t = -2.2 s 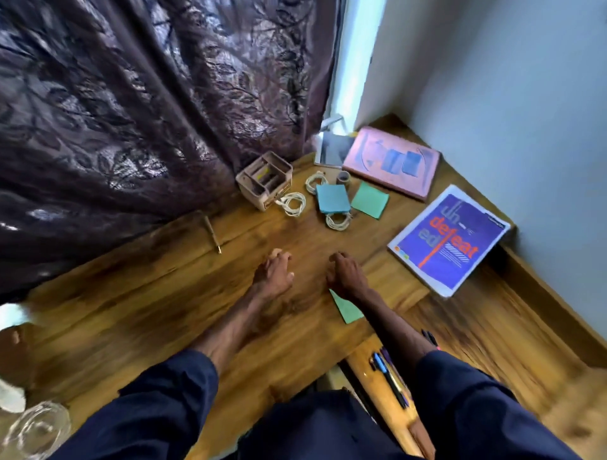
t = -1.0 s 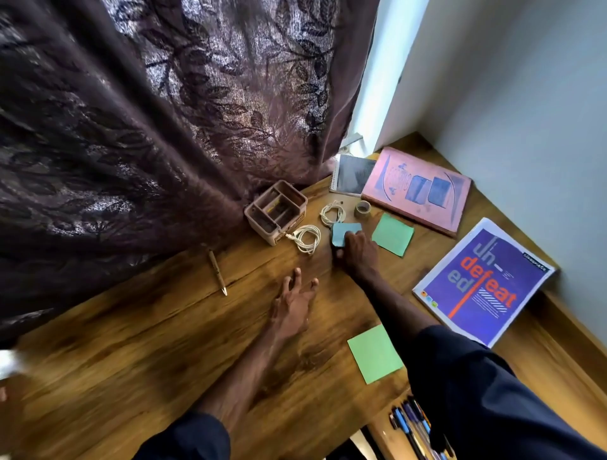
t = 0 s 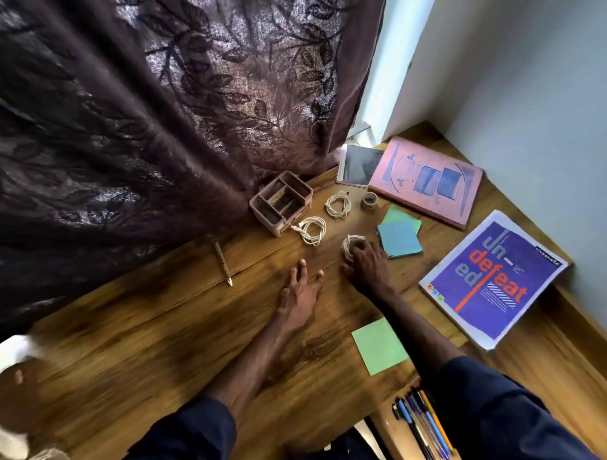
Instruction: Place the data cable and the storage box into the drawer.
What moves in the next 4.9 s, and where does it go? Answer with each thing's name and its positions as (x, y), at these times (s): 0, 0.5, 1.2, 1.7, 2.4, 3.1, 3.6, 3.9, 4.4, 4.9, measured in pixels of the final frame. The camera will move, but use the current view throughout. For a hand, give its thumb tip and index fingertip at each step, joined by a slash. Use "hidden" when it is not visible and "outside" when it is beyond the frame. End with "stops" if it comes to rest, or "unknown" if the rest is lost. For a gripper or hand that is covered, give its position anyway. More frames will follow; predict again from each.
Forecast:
coiled white data cable: (354, 248) (311, 261) (283, 278) stops
brown pen: (223, 263) (223, 263) (220, 257) (298, 256) (484, 413) (472, 401) (461, 405) (456, 404) stops
left hand: (309, 305)/(320, 270) (316, 255)/(313, 262) (236, 265)/(227, 264) (297, 275)/(292, 272) (441, 399)/(444, 397) (441, 410)/(443, 408) (436, 414)/(438, 412) (433, 413)/(435, 411) (423, 389)/(429, 390) (331, 318)/(337, 317)
right hand: (346, 265)/(351, 254) (312, 283)/(307, 273) (297, 276)/(288, 274) (304, 276)/(303, 274) (479, 420)/(484, 412) (478, 420)/(481, 419) (471, 425)/(473, 421) (466, 425)/(467, 421) (460, 380)/(462, 381) (352, 316)/(354, 316)

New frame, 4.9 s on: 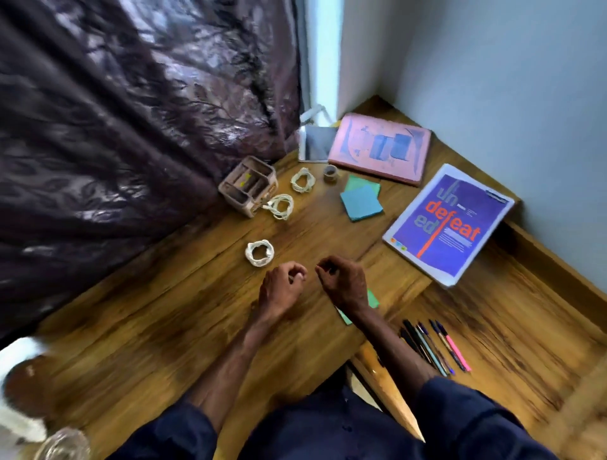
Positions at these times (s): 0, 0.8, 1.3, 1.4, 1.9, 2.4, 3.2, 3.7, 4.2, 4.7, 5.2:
coiled white data cable: (259, 252) (259, 256) (262, 247) (262, 250) (299, 273) (414, 331) (474, 366) (453, 303) (440, 297) stops
coiled white data cable with protruding plug: (281, 206) (281, 206) (281, 207) (284, 210) (332, 250) (468, 328) (533, 389) (505, 338) (474, 321) stops
left hand: (301, 275)/(307, 274) (251, 252)/(240, 251) (255, 247)/(258, 250) (255, 250)/(258, 254) (292, 272)/(295, 278) (409, 326)/(407, 332) (469, 366)/(463, 366) (450, 307)/(440, 306) (438, 308)/(424, 304) (445, 302)/(441, 294) (297, 247)/(296, 241)
right hand: (319, 270)/(321, 269) (253, 244)/(271, 250) (281, 221)/(288, 203) (285, 227)/(288, 210) (330, 269)/(335, 260) (454, 347)/(464, 340) (518, 399)/(526, 397) (495, 350)/(503, 346) (466, 339)/(474, 323) (472, 306)/(482, 290) (338, 247)/(338, 231)

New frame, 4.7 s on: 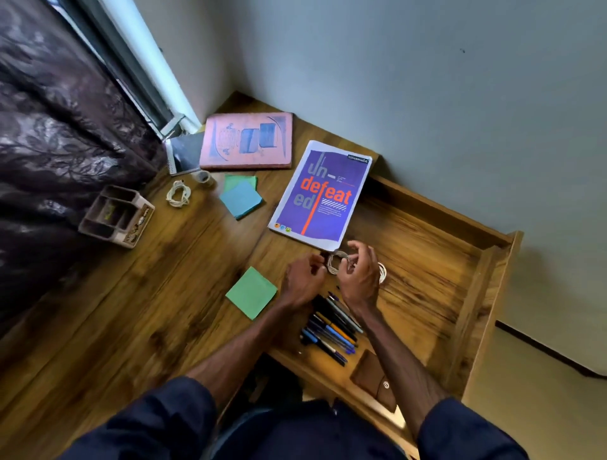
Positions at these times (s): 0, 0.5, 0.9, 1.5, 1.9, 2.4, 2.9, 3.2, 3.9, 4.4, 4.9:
coiled white data cable: (178, 193) (178, 193) (178, 193) (201, 197) (255, 191) (358, 227) (401, 285) stops
small tape roll: (203, 177) (203, 177) (203, 177) (203, 177) (206, 184) (311, 233) (370, 293) (387, 303) (397, 309) (404, 312) (404, 312)
left hand: (325, 267)/(322, 261) (178, 263)/(177, 257) (160, 263)/(157, 245) (174, 203)/(169, 188) (206, 184)/(207, 189) (313, 237)/(313, 236) (373, 301)/(369, 303) (383, 313)/(388, 308) (381, 315)/(392, 302) (272, 274)/(280, 269) (186, 258)/(191, 252)
right hand: (346, 263)/(350, 246) (216, 250)/(213, 235) (177, 220)/(182, 194) (202, 208)/(199, 204) (253, 206)/(252, 194) (353, 242)/(356, 233) (397, 302)/(399, 293) (411, 318)/(412, 305) (409, 314)/(405, 303) (306, 264)/(295, 258) (228, 248)/(219, 245)

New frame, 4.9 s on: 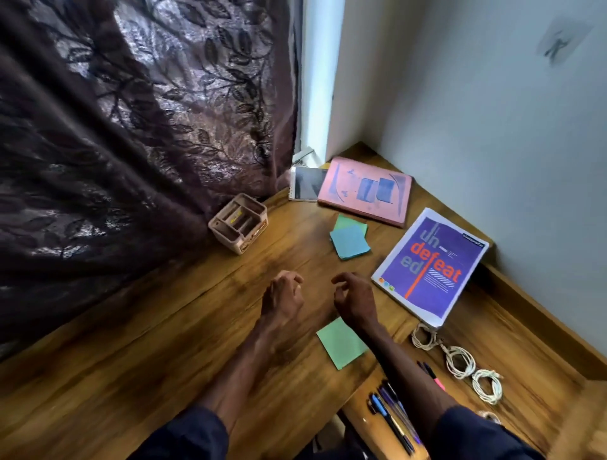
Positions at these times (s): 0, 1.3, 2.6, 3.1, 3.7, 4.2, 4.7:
pinkish storage box with compartments: (239, 222) (270, 238) (526, 348) (508, 320) (487, 296) (485, 306) (492, 309)
left hand: (299, 285)/(304, 281) (265, 254)/(261, 255) (476, 347)/(481, 345) (470, 325)/(468, 316) (468, 318)/(464, 306) (468, 322)/(463, 307) (473, 335)/(468, 320)
right hand: (342, 289)/(333, 284) (312, 273)/(311, 267) (545, 373)/(540, 373) (515, 335)/(518, 341) (492, 317)/(497, 318) (492, 329)/(498, 330) (504, 338)/(508, 340)

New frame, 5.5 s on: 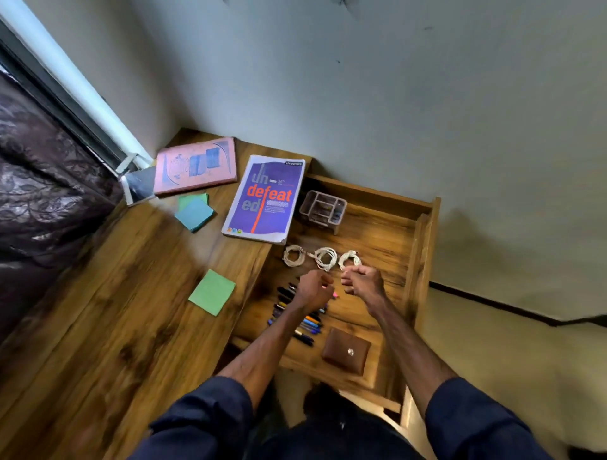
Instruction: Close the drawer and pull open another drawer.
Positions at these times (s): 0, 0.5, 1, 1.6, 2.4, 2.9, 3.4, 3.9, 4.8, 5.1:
wooden desk drawer: (337, 280) (337, 280) (337, 280) (337, 280) (339, 275) (300, 261) (283, 268) (278, 265) (278, 248) (278, 248)
left hand: (331, 288)/(332, 286) (372, 326)/(373, 326) (394, 302)/(397, 303) (440, 305)/(440, 306) (406, 292)/(430, 312) (355, 285)/(373, 300) (275, 266)/(301, 276) (254, 257)/(267, 260) (261, 327)/(260, 322) (235, 394)/(238, 385)
right hand: (346, 276)/(342, 274) (386, 307)/(382, 306) (399, 284)/(393, 283) (438, 290)/(432, 288) (420, 272)/(416, 274) (370, 255)/(371, 261) (305, 225)/(310, 248) (285, 214)/(276, 237) (283, 281)/(279, 298) (262, 327)/(259, 343)

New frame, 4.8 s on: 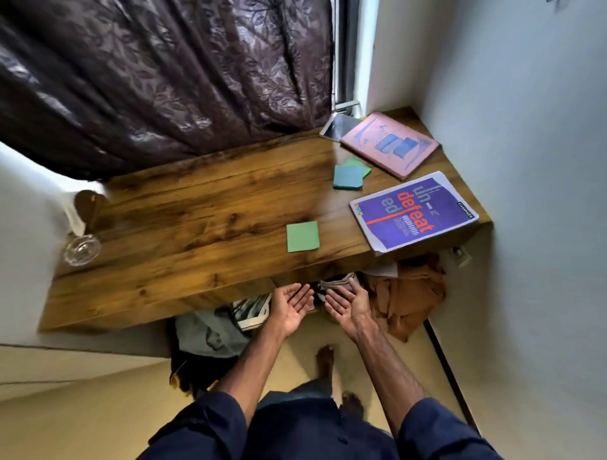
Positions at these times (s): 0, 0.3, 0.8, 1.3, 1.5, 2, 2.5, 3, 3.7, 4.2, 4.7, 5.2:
wooden desk drawer: (166, 308) (166, 308) (166, 308) (166, 308) (168, 308) (175, 308) (177, 320) (160, 336) (159, 350) (165, 377) (167, 392) (153, 402)
left hand: (300, 289)/(304, 286) (247, 303)/(254, 302) (159, 303)/(181, 311) (137, 312)/(161, 310) (137, 312)/(165, 308) (139, 315)/(169, 313) (132, 347)/(162, 344) (156, 376)/(172, 381) (156, 388)/(144, 409) (174, 450)/(171, 448) outside (198, 438)/(185, 453)
right hand: (346, 280)/(333, 288) (300, 290)/(289, 296) (223, 300)/(220, 312) (218, 289)/(203, 296) (223, 289)/(211, 295) (223, 292)/(212, 299) (224, 326)/(215, 332) (190, 368)/(183, 376) (173, 382)/(201, 387) (192, 443)/(203, 439) outside (225, 420)/(229, 426)

